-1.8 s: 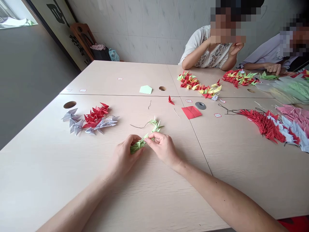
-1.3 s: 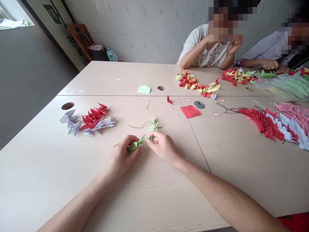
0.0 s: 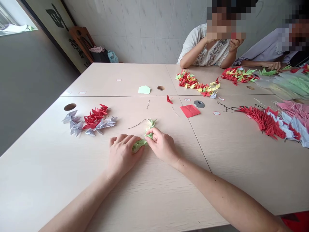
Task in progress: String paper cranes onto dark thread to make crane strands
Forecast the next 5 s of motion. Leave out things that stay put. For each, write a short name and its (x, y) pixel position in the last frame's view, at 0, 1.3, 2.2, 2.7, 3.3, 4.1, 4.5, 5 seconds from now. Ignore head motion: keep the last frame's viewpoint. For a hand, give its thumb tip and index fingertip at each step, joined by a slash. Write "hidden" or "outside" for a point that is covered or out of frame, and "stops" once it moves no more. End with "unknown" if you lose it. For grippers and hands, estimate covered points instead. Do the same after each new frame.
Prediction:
strand of light green paper cranes on dark thread: (145, 140) (141, 145) (141, 148) (140, 148) (140, 148) (140, 147) (141, 151) (138, 152)
left hand: (140, 146)/(140, 142) (128, 154)/(131, 153) (145, 142)/(143, 146) (145, 142)/(141, 144) (146, 140)/(144, 137) (141, 142)/(142, 144) (139, 149)/(139, 153) (135, 154)/(131, 148)
right hand: (147, 138)/(148, 137) (159, 127)/(152, 125) (156, 138)/(146, 134) (157, 138)/(146, 132) (157, 137)/(147, 132) (159, 135)/(150, 131) (151, 138)/(152, 141) (156, 136)/(155, 139)

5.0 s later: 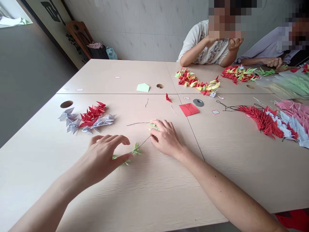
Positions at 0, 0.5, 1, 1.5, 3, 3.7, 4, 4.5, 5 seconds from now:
strand of light green paper cranes on dark thread: (135, 151) (134, 152) (135, 151) (136, 151) (138, 149) (139, 149) (139, 150) (139, 149) (147, 144)
left hand: (132, 153)/(128, 146) (126, 167)/(127, 153) (125, 161)/(126, 156) (126, 158)/(128, 154) (137, 154)/(135, 149) (138, 161)/(140, 153) (138, 164)/(139, 159) (136, 163)/(140, 159) (150, 140)/(142, 141)
right hand: (153, 135)/(152, 138) (152, 136)/(148, 136) (141, 148)/(140, 154) (140, 148)/(140, 151) (139, 148)/(139, 151) (146, 150)/(145, 150) (147, 149)/(146, 151) (147, 151)/(144, 152) (159, 133)/(157, 133)

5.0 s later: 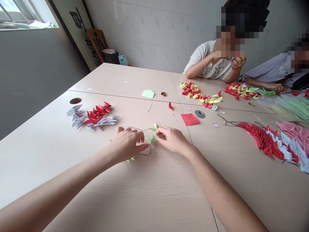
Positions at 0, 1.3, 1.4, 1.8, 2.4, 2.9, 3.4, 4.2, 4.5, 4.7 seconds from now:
strand of light green paper cranes on dark thread: (146, 148) (145, 147) (145, 146) (155, 141) (159, 145) (158, 144) (150, 148) (146, 147) (145, 148) (146, 150)
left hand: (150, 144)/(141, 144) (138, 142)/(131, 145) (142, 142)/(135, 145) (162, 144)/(154, 141) (170, 143)/(163, 144) (158, 143)/(156, 145) (142, 157)/(143, 143) (137, 154)/(138, 146) stops
right hand: (158, 138)/(157, 138) (148, 120)/(149, 123) (158, 118)/(159, 121) (182, 130)/(183, 133) (188, 131)/(188, 131) (192, 130)/(192, 130) (189, 132)/(188, 128) (157, 147)/(156, 150) (156, 144)/(155, 148) (151, 145)/(154, 150)

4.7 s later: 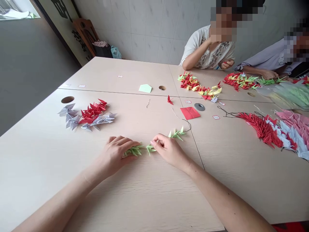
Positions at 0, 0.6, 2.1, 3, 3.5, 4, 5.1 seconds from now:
left hand: (137, 154)/(139, 145) (138, 156)/(140, 147) (138, 157)/(139, 147) (140, 159)/(141, 148) (148, 144)/(147, 146) (145, 150)/(144, 152) (150, 163)/(146, 150)
right hand: (152, 142)/(155, 147) (150, 150)/(153, 153) (152, 150)/(149, 144) (150, 151)/(148, 153) (151, 151)/(148, 152) (156, 152)/(154, 151) (161, 147)/(159, 147)

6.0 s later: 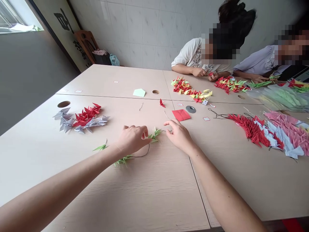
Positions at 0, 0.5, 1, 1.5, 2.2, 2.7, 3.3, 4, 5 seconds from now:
left hand: (152, 138)/(146, 138) (151, 141)/(150, 141) (154, 141)/(146, 139) (152, 147)/(150, 147) (152, 143)/(151, 143) (140, 152)/(138, 152) (141, 149)/(131, 157) (163, 138)/(156, 140) (162, 138)/(159, 140)
right hand: (168, 131)/(164, 127) (168, 134)/(169, 135) (171, 132)/(172, 132) (174, 130)/(174, 129) (176, 129)/(174, 128) (177, 129)/(176, 128) (179, 128)/(177, 128) stops

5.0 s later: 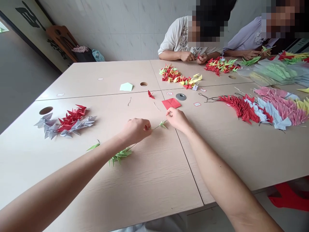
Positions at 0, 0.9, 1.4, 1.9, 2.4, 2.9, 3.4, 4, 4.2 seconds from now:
strand of light green paper cranes on dark thread: (130, 148) (133, 150) (134, 148) (134, 150) (135, 151) (137, 152) (140, 151) stops
left hand: (152, 131)/(149, 133) (143, 146)/(137, 144) (142, 146)/(145, 137) (145, 144)/(144, 145) (147, 146)/(147, 139) (150, 145)/(146, 149) (153, 150)/(153, 150) (154, 147)/(149, 146) (151, 139)/(146, 143)
right hand: (169, 117)/(167, 117) (168, 118)/(167, 118) (170, 107)/(169, 106) (170, 106)/(171, 105) (170, 107)/(170, 106) (170, 107)/(170, 105) (170, 107)/(170, 106) (175, 99)/(177, 99) (175, 100)/(177, 100)

